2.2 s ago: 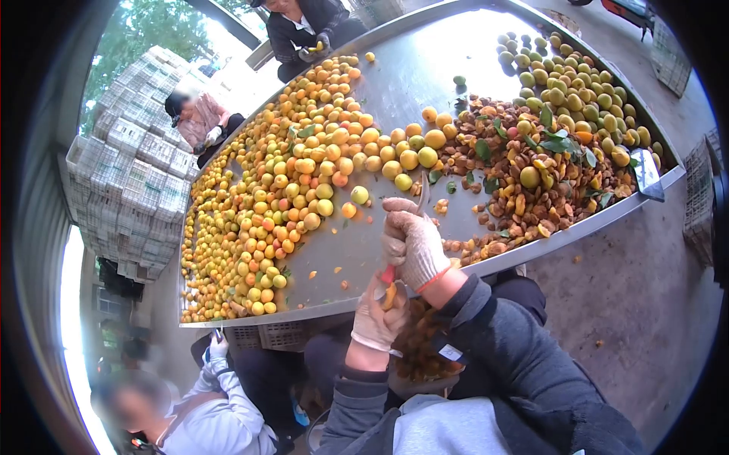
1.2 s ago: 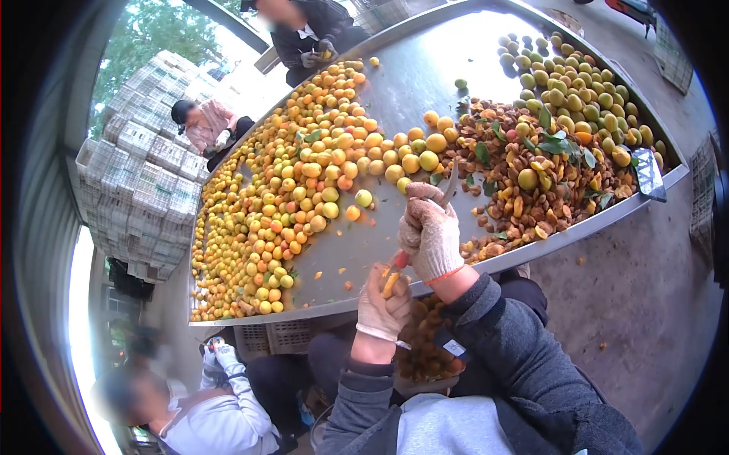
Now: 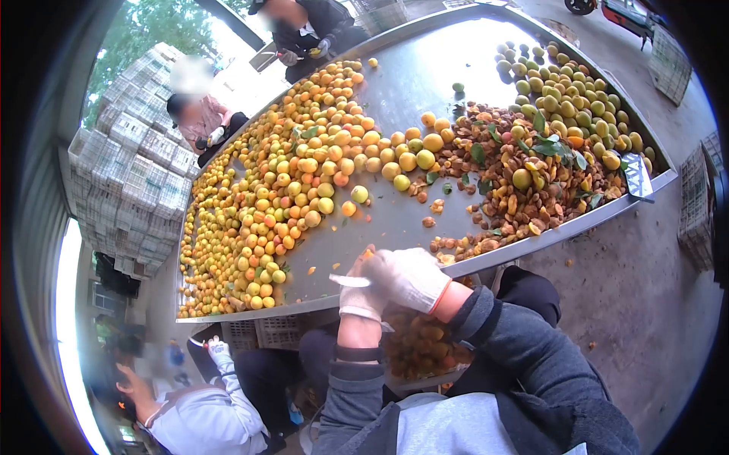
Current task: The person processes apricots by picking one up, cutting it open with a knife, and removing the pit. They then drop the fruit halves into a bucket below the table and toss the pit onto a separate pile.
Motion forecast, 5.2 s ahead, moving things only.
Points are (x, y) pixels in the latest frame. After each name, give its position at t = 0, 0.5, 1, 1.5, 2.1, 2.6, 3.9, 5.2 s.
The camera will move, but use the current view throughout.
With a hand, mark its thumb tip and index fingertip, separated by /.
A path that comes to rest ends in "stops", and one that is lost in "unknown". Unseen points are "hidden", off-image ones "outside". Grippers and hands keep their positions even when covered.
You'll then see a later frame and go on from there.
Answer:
curved knife with red handle: (367, 283) (384, 270) (418, 203) (433, 197) (384, 248) (383, 257) (402, 232) (356, 272)
cut orange apricot: (369, 253) (365, 254) (390, 301) hidden hidden hidden hidden hidden
small orange apricot: (349, 208) (349, 208) (349, 208) (349, 206) (350, 232) (358, 239) (373, 241) (336, 272)
left hand: (364, 256)/(374, 253) (360, 254)/(369, 247) (386, 301)/(391, 282) (353, 211)/(344, 202) (336, 238)/(340, 220) (362, 245)/(337, 219) (373, 249)/(363, 216) (329, 266)/(342, 258)
right hand: (377, 280)/(378, 274) (386, 276)/(376, 259) (397, 221)/(398, 222) (410, 204)/(403, 203) (375, 260)/(368, 255) (372, 262)/(368, 255) (384, 244)/(383, 229) (342, 279)/(333, 263)

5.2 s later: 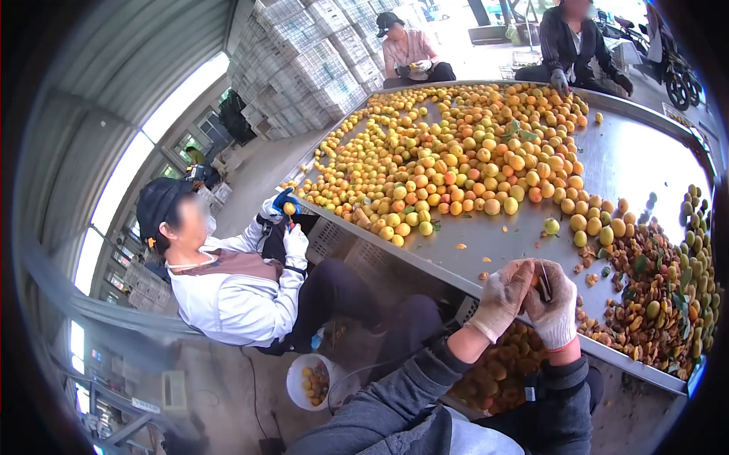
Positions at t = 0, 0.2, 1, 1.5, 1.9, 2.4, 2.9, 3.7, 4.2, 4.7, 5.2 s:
curved knife with red handle: (544, 288) (542, 289) (563, 272) (574, 273) (596, 270) (541, 301) (637, 280) (653, 278) (567, 292) (559, 294) (568, 301)
small orange apricot: (533, 276) (529, 277) (538, 291) (537, 271) (534, 288) (538, 285) (526, 338) hidden hidden hidden hidden
yellow-orange apricot: (578, 223) (578, 223) (578, 223) (578, 223) (578, 223) (578, 223) (578, 223) (586, 221) (550, 254) (554, 261) (573, 273)
left hand: (531, 267)/(534, 267) (524, 266)/(530, 272) (530, 292)/(535, 297) (532, 261)/(537, 271) (530, 268)/(538, 275) (532, 270)/(545, 276) (534, 330)/(537, 314) (589, 228)/(583, 208) (553, 257)/(556, 238) (565, 273)/(555, 244) (586, 291)/(575, 252)
right hand: (528, 284)/(533, 267) (528, 282)/(530, 271) (545, 287)/(537, 286) (557, 268)/(553, 265) (576, 269)/(568, 266) (540, 306)/(546, 300) (622, 269)/(618, 271) (636, 269)/(633, 261) (562, 292)/(559, 280) (552, 295)/(547, 288) (562, 294)/(560, 282)

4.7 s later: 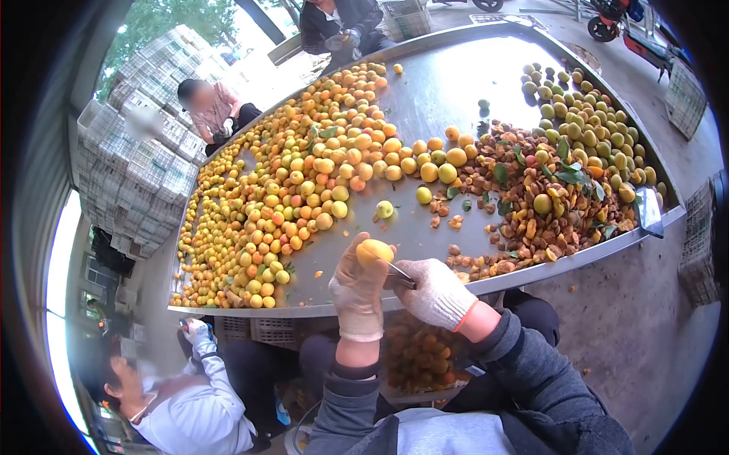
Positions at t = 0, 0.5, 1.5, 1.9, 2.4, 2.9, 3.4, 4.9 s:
curved knife with red handle: (403, 276) (419, 276) (411, 271) (425, 261) (446, 248) (468, 232) (431, 265) (496, 218)
yellow-orange apricot: (374, 254) (398, 253) (399, 254) (403, 262) (406, 261) (435, 248) hidden (428, 279)
left hand: (385, 262)/(366, 236) (419, 264)/(387, 232) (418, 263)/(391, 234) (414, 275)/(407, 238) (404, 267)/(396, 230) (419, 236)/(414, 224) (389, 271)/(422, 264) (403, 261)/(427, 259)
right hand: (396, 282)/(388, 279) (407, 275)/(398, 264) (397, 276)/(392, 274) (396, 300)/(392, 309) (417, 260)/(421, 236) (452, 238)/(439, 229) (412, 274)/(400, 265) (470, 205)/(470, 195)

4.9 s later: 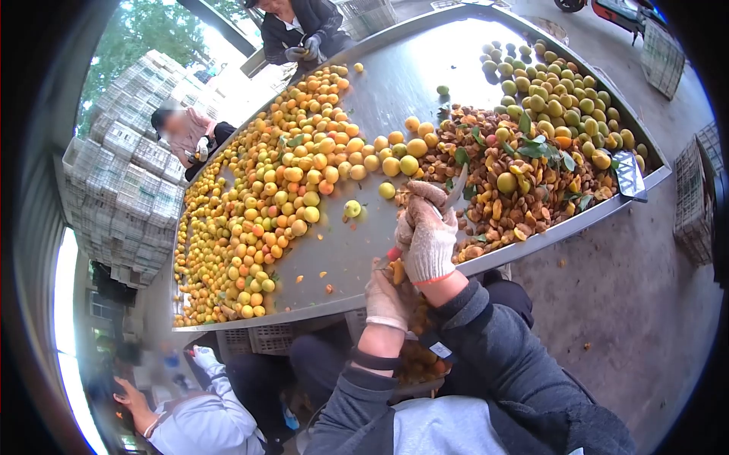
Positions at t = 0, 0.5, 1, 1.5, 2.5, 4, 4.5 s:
curved knife with red handle: (447, 205) (453, 199) (460, 194) (467, 188) (366, 255) (381, 255) (382, 250)
yellow-orange apricot: (395, 272) (351, 247) hidden hidden hidden hidden hidden
yellow apricot: (391, 166) (391, 166) (391, 166) (391, 166) (342, 234) (358, 239) (360, 236)
left hand: (368, 258)/(392, 253) (344, 247)/(352, 239) (358, 278)/(361, 268) (362, 208)/(359, 198) (350, 247)/(333, 216) (371, 247)/(358, 220) (367, 250)/(358, 217)
right hand: (417, 195)/(417, 186) (363, 257)/(360, 239) (372, 274)/(360, 265) (447, 176)/(437, 177) (358, 262)/(352, 253) (359, 260)/(359, 254) (363, 262)/(359, 256)

